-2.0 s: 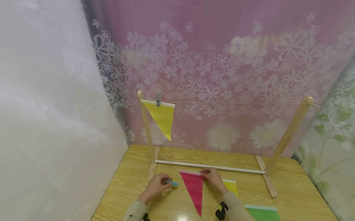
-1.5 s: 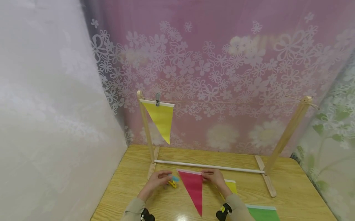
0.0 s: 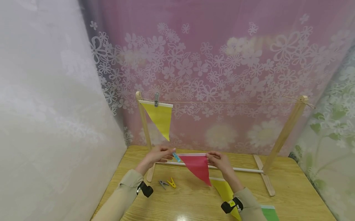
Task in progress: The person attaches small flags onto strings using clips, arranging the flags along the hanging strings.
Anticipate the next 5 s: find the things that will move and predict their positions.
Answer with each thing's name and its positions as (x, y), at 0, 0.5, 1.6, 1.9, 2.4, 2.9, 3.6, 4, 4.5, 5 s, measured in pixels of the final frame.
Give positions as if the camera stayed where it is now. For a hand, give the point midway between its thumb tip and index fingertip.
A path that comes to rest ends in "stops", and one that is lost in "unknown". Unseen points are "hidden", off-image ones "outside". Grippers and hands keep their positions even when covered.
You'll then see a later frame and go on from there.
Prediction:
pink triangular flag: (199, 166) (199, 157) (195, 138) (195, 134) (194, 126) (194, 124) (196, 122) stops
blue clothespin: (176, 157) (181, 148) (184, 118) (184, 110) (187, 99) (187, 96) (190, 96) (190, 100) (190, 102) (190, 104)
left hand: (178, 151) (184, 141) (187, 110) (187, 101) (191, 91) (193, 88) (195, 89) (196, 92) (197, 95) (196, 96)
right hand: (210, 153) (211, 144) (209, 124) (209, 120) (210, 113) (209, 110) (211, 107) stops

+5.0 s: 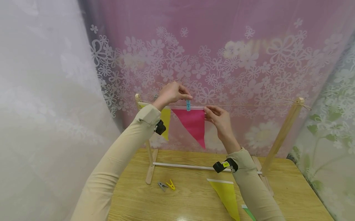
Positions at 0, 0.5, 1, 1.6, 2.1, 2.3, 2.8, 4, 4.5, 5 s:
left hand: (195, 98) (195, 99) (195, 99) (196, 99) (197, 100) (197, 100) (197, 101) (198, 93) (190, 86) (177, 105)
right hand: (208, 108) (208, 108) (208, 108) (208, 108) (208, 108) (208, 109) (207, 110) (209, 110) (221, 114) (230, 124)

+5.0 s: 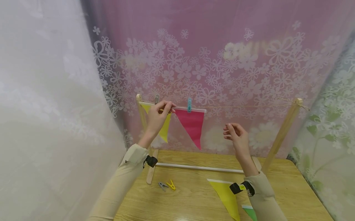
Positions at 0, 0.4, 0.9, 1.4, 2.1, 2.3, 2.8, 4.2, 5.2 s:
yellow triangular flag: (227, 194) (227, 194) (227, 194) (227, 194) (227, 194) (226, 192) (227, 192) (225, 191) (224, 179)
gray clothespin: (163, 185) (163, 185) (163, 185) (163, 185) (165, 184) (165, 184) (165, 184) (169, 179) (185, 175)
left hand: (177, 105) (172, 121) (172, 148) (172, 173) (171, 187) (171, 188) (172, 189) (176, 179) (190, 168)
right hand: (230, 124) (232, 135) (234, 150) (235, 166) (235, 178) (234, 179) (234, 181) (232, 179) (234, 167)

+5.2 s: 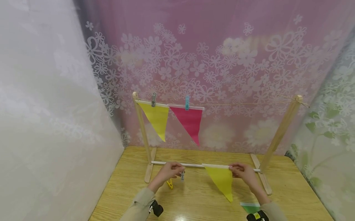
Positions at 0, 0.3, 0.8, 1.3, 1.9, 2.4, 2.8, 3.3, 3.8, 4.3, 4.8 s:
yellow triangular flag: (223, 179) (223, 173) (227, 169) (229, 161) (235, 150) (236, 140) (234, 133) (231, 126) (231, 123) stops
gray clothespin: (183, 175) (186, 172) (192, 167) (200, 155) (214, 139) (220, 123) (222, 110) (224, 96) (223, 95) (225, 97) (226, 98)
left hand: (188, 167) (191, 163) (197, 159) (207, 147) (221, 132) (226, 115) (228, 101) (229, 87) (228, 87) (231, 89) (232, 90)
right hand: (233, 165) (235, 162) (239, 157) (242, 149) (248, 138) (249, 127) (248, 120) (246, 114) (246, 110) stops

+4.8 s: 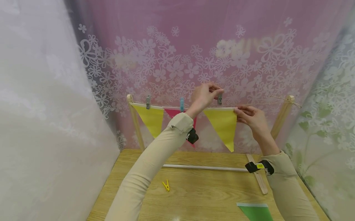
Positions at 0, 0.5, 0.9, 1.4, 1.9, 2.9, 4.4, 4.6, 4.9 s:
gray clothespin: (220, 99) (220, 103) (220, 105) (220, 106) (220, 107) (220, 108) (220, 107) stops
left hand: (226, 92) (226, 95) (226, 97) (226, 99) (226, 99) (227, 100) (228, 96) (227, 96) (221, 104)
right hand: (238, 110) (239, 110) (239, 110) (239, 109) (238, 109) (236, 110) (241, 112) (244, 116) (249, 126)

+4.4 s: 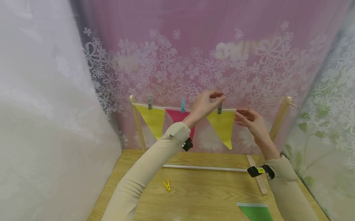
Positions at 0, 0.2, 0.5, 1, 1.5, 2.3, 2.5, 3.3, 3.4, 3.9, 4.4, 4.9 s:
green triangular flag: (257, 213) (257, 213) (257, 213) (257, 213) (257, 213) (257, 213) (257, 213) (256, 210) (256, 210) (256, 210) (254, 210) (245, 205)
yellow clothespin: (168, 186) (168, 186) (168, 186) (168, 186) (168, 186) (168, 186) (168, 186) (168, 184) (167, 184) (168, 184) (169, 183) (171, 179)
left hand: (227, 96) (226, 96) (220, 104) (211, 123) (198, 142) (176, 170) (172, 175) (171, 181) (172, 182) (172, 182) (172, 182) (173, 178)
right hand: (240, 112) (243, 116) (247, 125) (246, 141) (248, 153) (254, 178) (256, 186) (263, 200) (264, 201) (269, 204) (266, 204) (260, 199)

